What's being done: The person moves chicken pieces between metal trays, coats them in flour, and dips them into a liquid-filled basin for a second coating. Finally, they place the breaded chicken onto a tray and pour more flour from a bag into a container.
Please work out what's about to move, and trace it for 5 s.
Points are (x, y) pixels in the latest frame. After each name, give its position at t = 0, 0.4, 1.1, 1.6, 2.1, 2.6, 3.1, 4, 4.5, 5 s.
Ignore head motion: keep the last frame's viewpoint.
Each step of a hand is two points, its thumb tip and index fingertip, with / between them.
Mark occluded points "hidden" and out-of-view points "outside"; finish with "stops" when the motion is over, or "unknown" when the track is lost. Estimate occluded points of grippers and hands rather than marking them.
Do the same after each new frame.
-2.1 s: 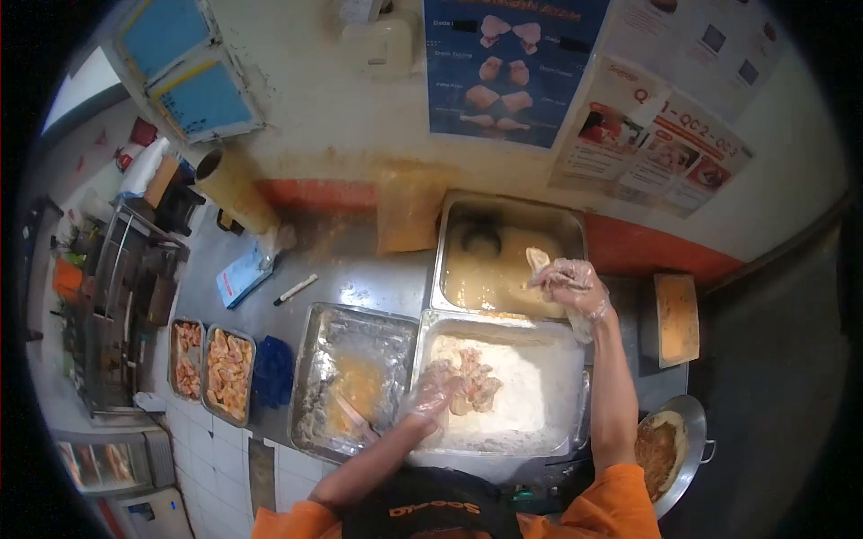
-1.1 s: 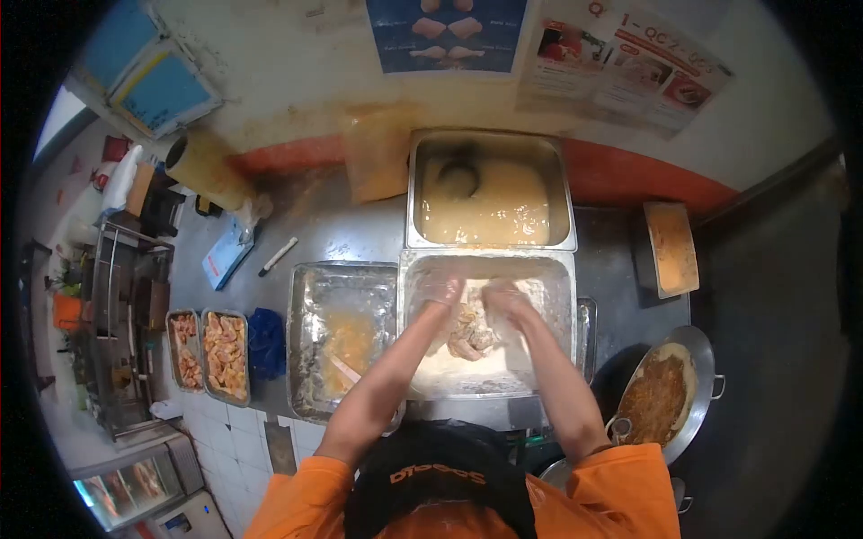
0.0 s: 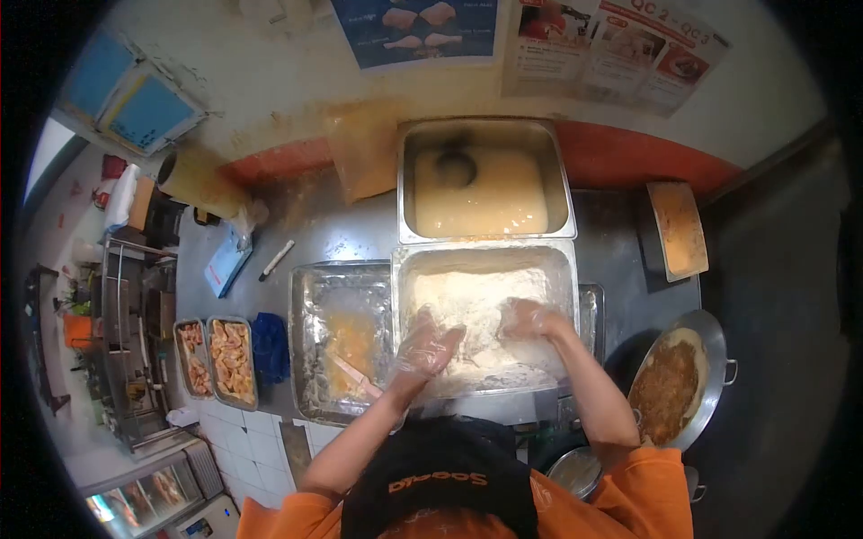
large handful of chicken pieces: (479, 342) (470, 306) (464, 330) (470, 308) (467, 315) (471, 321) (473, 316) (476, 336) (477, 300) (460, 297)
left hand: (444, 325)/(438, 315) (449, 276)/(448, 282) (454, 300)/(451, 306) (458, 288)/(438, 288) (434, 303)/(449, 307) (442, 299)/(428, 292) (455, 319)/(455, 306) (459, 317)/(449, 315) (453, 310)/(443, 281) (420, 297)/(419, 266)
right hand: (495, 340)/(499, 318) (495, 314)/(499, 298) (482, 350)/(486, 310) (487, 334)/(488, 293) (487, 332)/(498, 285) (507, 323)/(508, 290) (477, 338)/(500, 301) (488, 352)/(499, 315) (522, 308)/(520, 274) (486, 313)/(495, 274)

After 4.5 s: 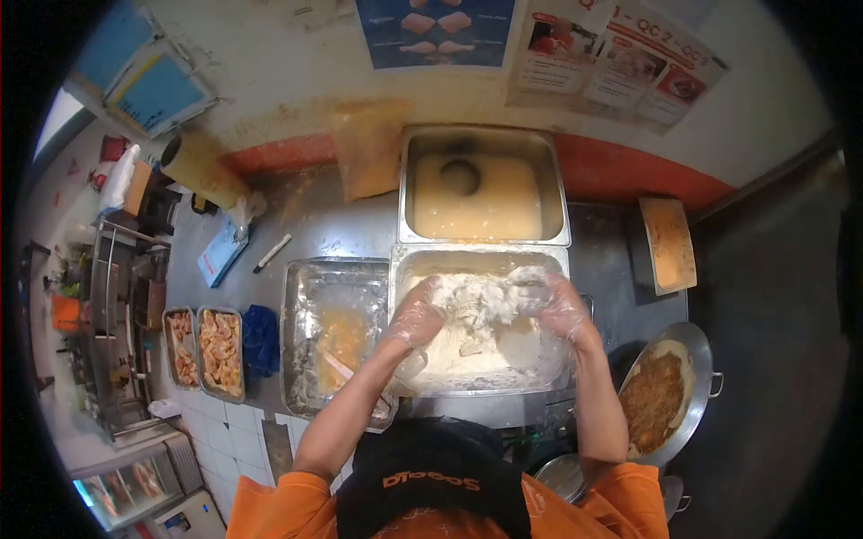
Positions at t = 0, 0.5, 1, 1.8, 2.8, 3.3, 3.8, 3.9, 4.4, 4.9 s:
large handful of chicken pieces: (472, 302) (455, 299) (411, 278) (439, 291) (424, 288) (438, 291) (437, 289) (431, 288) (443, 332) (422, 303)
small handful of chicken pieces: hidden (480, 294) (463, 299) (518, 194) (509, 228) (501, 215) (513, 294) (507, 298) (514, 300) (514, 300)
left hand: (449, 309)/(440, 281) (417, 296)/(417, 265) (407, 294)/(400, 273) (478, 315)/(472, 309) (450, 307)/(455, 291) (485, 319)/(494, 308) (434, 312)/(441, 308) (430, 304)/(445, 290) (440, 324)/(445, 305) (414, 286)/(412, 257)
right hand: (517, 310)/(516, 278) (479, 316)/(490, 278) (462, 309)/(466, 285) (510, 206)/(503, 190) (505, 240)/(504, 234) (501, 228)/(506, 216) (523, 302)/(519, 286) (519, 302)/(517, 291) (468, 346)/(474, 320) (427, 334)/(424, 309)

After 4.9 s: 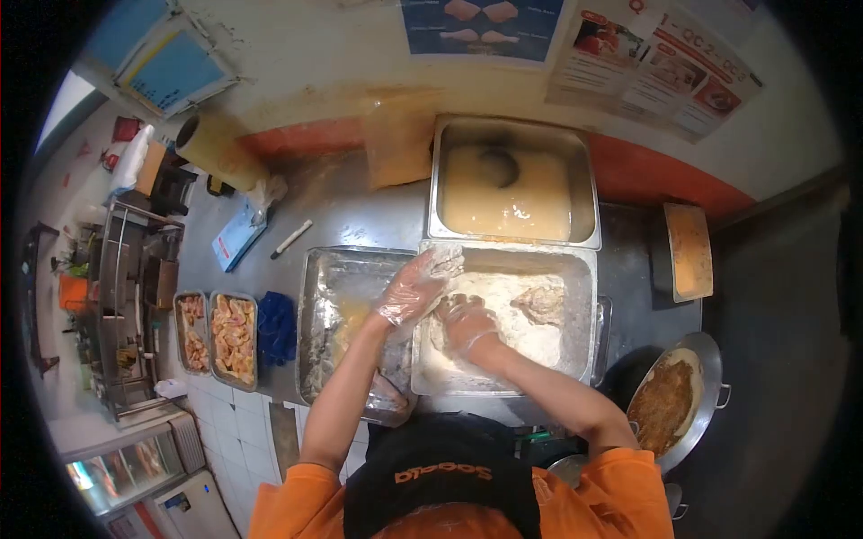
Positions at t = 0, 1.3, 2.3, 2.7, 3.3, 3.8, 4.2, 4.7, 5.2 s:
large handful of chicken pieces: (449, 299) (495, 296) (506, 299) (570, 208) (528, 206) (534, 215) (524, 227) (519, 236) (524, 228)
left hand: (444, 282)/(441, 252) (472, 307)/(478, 297) (493, 316)/(504, 280) (465, 301)/(463, 266) (464, 317)/(461, 302) stops
right hand: (452, 330)/(450, 305) (505, 308)/(519, 272) (515, 309)/(513, 280) (570, 236)/(560, 220) (528, 216)/(527, 210) (529, 208)/(536, 206) (517, 222)/(513, 220) (518, 223)/(518, 225) (509, 236)/(506, 236)

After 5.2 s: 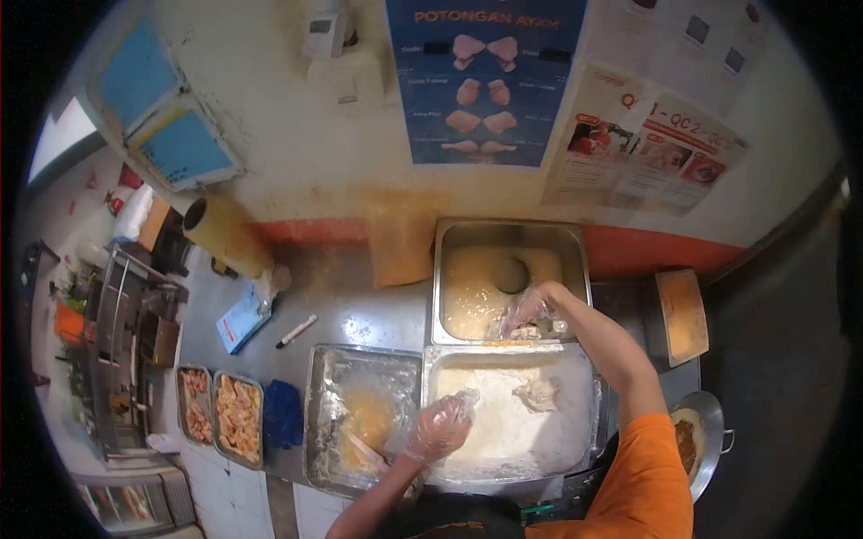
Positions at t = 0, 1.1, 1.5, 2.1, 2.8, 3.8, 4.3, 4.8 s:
large handful of chicken pieces: (522, 325) (478, 323) (480, 321) (509, 295) (527, 307) (518, 402) (513, 407) (513, 407)
left hand: (468, 416)/(463, 403) (468, 415)/(464, 403) (468, 417)/(463, 404) (468, 415)/(461, 401) (299, 482)/(283, 462) outside outside outside/(219, 533)
right hand: (507, 337)/(505, 333) (466, 339)/(460, 319) (473, 336)/(468, 320) (505, 312)/(511, 294) (519, 313)/(513, 294) (537, 386)/(542, 370) (581, 412)/(553, 400) outside

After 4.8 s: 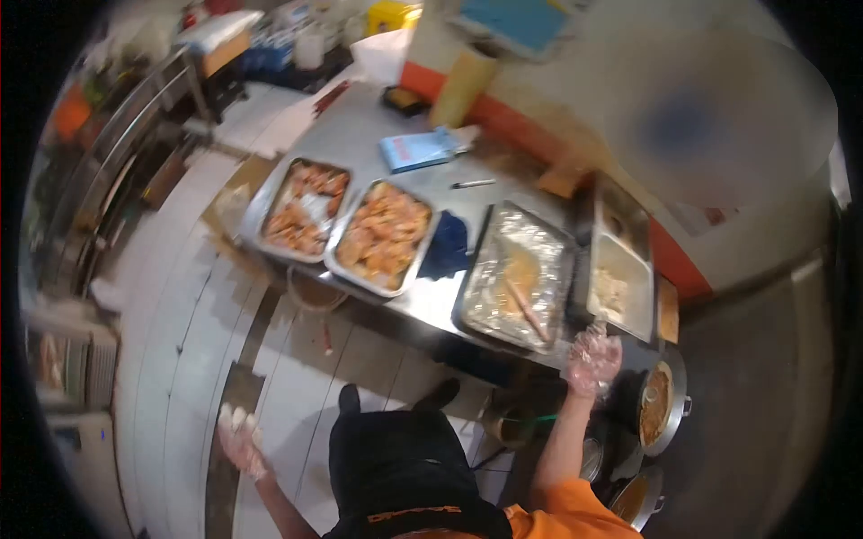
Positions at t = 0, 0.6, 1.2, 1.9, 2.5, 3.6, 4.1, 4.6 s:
clear plastic bag of flour: hidden hidden (449, 296) (449, 296) (449, 296) (486, 285) hidden hidden
left hand: (238, 422)/(233, 411) (269, 489)/(264, 488) (315, 527)/(298, 522) (311, 507)/(294, 505) (319, 520)/(302, 521) (307, 506)/(289, 505) unknown
right hand: (616, 344)/(608, 321) (420, 379)/(421, 377) (444, 375)/(446, 370) (452, 368)/(453, 364) (422, 359)/(427, 358) (489, 308)/(488, 309) unknown

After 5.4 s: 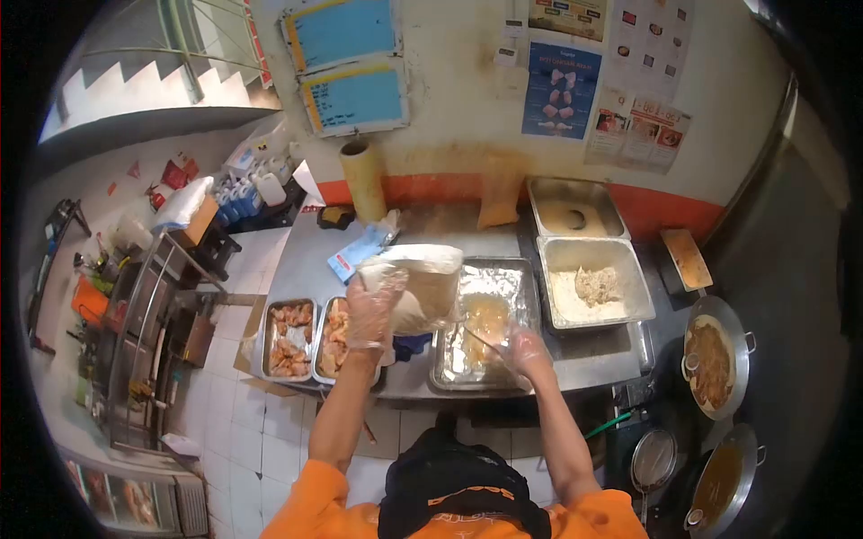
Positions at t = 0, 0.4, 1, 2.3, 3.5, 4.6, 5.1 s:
pale pink knife: (491, 345) (489, 338) (467, 271) hidden hidden hidden hidden
clear plastic bag of flour: (418, 286) (420, 238) (410, 255) (426, 260) (426, 261) (564, 261) (562, 261)
left hand: (399, 276)/(387, 263) (408, 231)/(398, 216) (414, 244)/(407, 236) (427, 240)/(419, 240) (391, 233)/(391, 234) (602, 233)/(587, 238) (596, 223)/(588, 231)
right hand: (502, 347)/(504, 342) (504, 353)/(511, 353) (485, 291)/(485, 283) (497, 310)/(496, 288) (432, 283)/(449, 255) (561, 283)/(552, 271) (562, 280)/(551, 267)

